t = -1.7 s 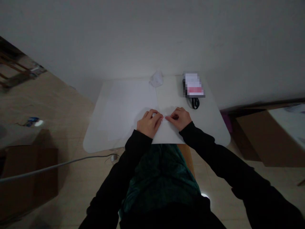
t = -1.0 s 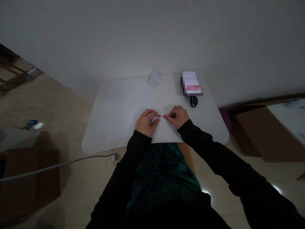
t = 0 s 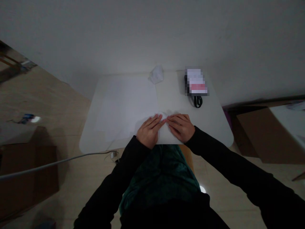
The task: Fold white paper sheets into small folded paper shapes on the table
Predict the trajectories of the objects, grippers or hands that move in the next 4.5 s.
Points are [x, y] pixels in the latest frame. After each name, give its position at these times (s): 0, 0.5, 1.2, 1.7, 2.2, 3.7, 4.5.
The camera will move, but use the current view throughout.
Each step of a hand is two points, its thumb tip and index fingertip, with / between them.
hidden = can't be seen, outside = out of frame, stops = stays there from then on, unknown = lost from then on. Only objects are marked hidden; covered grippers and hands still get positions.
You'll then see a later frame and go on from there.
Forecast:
small folded white paper: [163, 119] [162, 120] [161, 117] [156, 94] [156, 91] [158, 93] [157, 88]
left hand: [155, 129]/[165, 121] [157, 135]/[158, 123] [161, 122]/[155, 113] [158, 99]/[152, 95] [150, 83]/[151, 84] [159, 91]/[160, 82] [162, 91]/[161, 83]
right hand: [170, 126]/[164, 123] [173, 124]/[169, 123] [166, 120]/[172, 122] [157, 102]/[167, 104] [155, 95]/[164, 98] [156, 91]/[160, 95] [159, 95]/[158, 91]

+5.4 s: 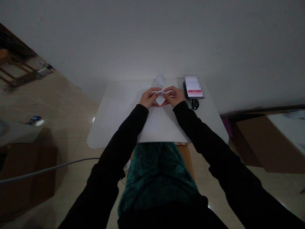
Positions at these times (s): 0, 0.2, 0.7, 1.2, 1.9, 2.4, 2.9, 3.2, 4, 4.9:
small folded white paper: [161, 97] [160, 97] [160, 97] [160, 96] [162, 98] [164, 100] [161, 94] [161, 94] [161, 101] [162, 104]
left hand: [160, 95]/[161, 90] [158, 95]/[161, 90] [159, 97]/[162, 90] [161, 103]/[158, 86] [166, 100]/[163, 97] [164, 96]/[163, 96] [159, 92]/[157, 93] [164, 97]/[161, 96] [162, 97]/[160, 97] [162, 104]/[160, 103]
right hand: [160, 94]/[165, 93] [162, 95]/[165, 93] [163, 96]/[164, 95] [162, 95]/[166, 93] [163, 93]/[164, 93] [162, 94]/[164, 96] [160, 95]/[162, 94] [162, 94]/[163, 96] [161, 93]/[162, 95] [166, 102]/[169, 101]

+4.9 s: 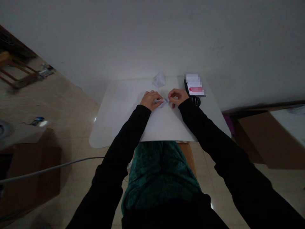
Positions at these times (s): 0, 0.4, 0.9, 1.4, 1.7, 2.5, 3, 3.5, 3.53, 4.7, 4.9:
small folded white paper: [163, 102] [163, 102] [164, 102] [162, 101] [163, 100] [159, 100] [159, 100] [158, 100] [158, 100] [157, 96] [159, 97]
left hand: [163, 102]/[161, 101] [164, 103]/[165, 100] [165, 104]/[162, 103] [165, 104]/[162, 103] [163, 104]/[161, 103] [154, 101]/[153, 99] [154, 104]/[155, 101] [151, 104]/[154, 99] [151, 104]/[153, 99] [152, 98]/[156, 91] [156, 95]/[158, 92]
right hand: [167, 100]/[169, 99] [168, 101]/[167, 99] [170, 99]/[169, 98] [169, 102]/[165, 102] [165, 104]/[164, 99] [162, 103]/[163, 100] [161, 101]/[163, 99] [161, 103]/[163, 101] [161, 103]/[162, 101] [162, 97]/[162, 96] [163, 97]/[163, 96]

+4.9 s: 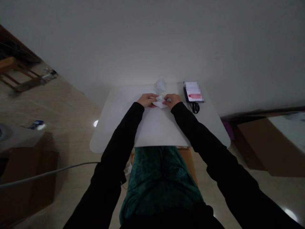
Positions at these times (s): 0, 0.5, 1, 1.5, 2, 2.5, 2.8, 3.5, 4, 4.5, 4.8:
small folded white paper: [160, 102] [157, 107] [158, 107] [161, 105] [162, 105] [162, 105] [163, 105] [162, 103] [160, 97] [171, 88] [170, 89]
left hand: [156, 101]/[159, 98] [159, 104]/[158, 102] [159, 103]/[158, 102] [162, 104]/[161, 104] [162, 108]/[159, 107] [159, 106]/[158, 106] [160, 106]/[158, 106] [161, 105]/[159, 104] [154, 94]/[150, 89] [123, 99]/[111, 93] [124, 106]/[109, 95]

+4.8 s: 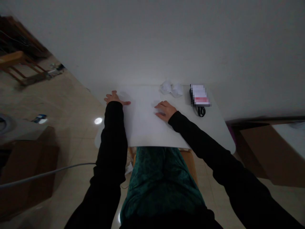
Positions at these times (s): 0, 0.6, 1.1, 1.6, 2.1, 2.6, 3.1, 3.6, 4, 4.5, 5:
white paper sheet: [139, 110] [139, 110] [136, 110] [136, 101] [146, 90] [157, 86] [153, 88] [149, 98] [156, 92] [163, 106] [164, 83]
left hand: [130, 104]/[115, 93] [127, 104]/[117, 96] [125, 99]/[118, 97] [118, 86]/[117, 86] [123, 77]/[122, 83] [141, 92]/[138, 96] [138, 89]/[135, 88] [115, 77]/[128, 82] [142, 93]/[137, 88] [149, 99]/[142, 99] unknown
right hand: [157, 112]/[156, 108] [153, 115]/[149, 111] [151, 115]/[148, 107] [149, 115]/[150, 101] unknown

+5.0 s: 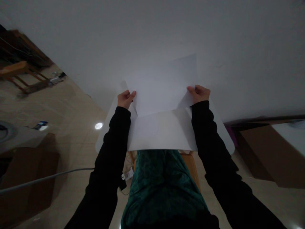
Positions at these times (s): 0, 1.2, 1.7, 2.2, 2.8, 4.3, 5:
white paper sheet: [161, 88] [164, 85] [168, 97] [173, 96] [173, 96] [169, 97] [171, 98]
right hand: [186, 87]/[189, 93] [158, 101]/[161, 105] [171, 94]/[174, 90] [173, 97]/[179, 91] [172, 98]/[177, 95] [181, 91]/[182, 92] [191, 86]/[189, 90]

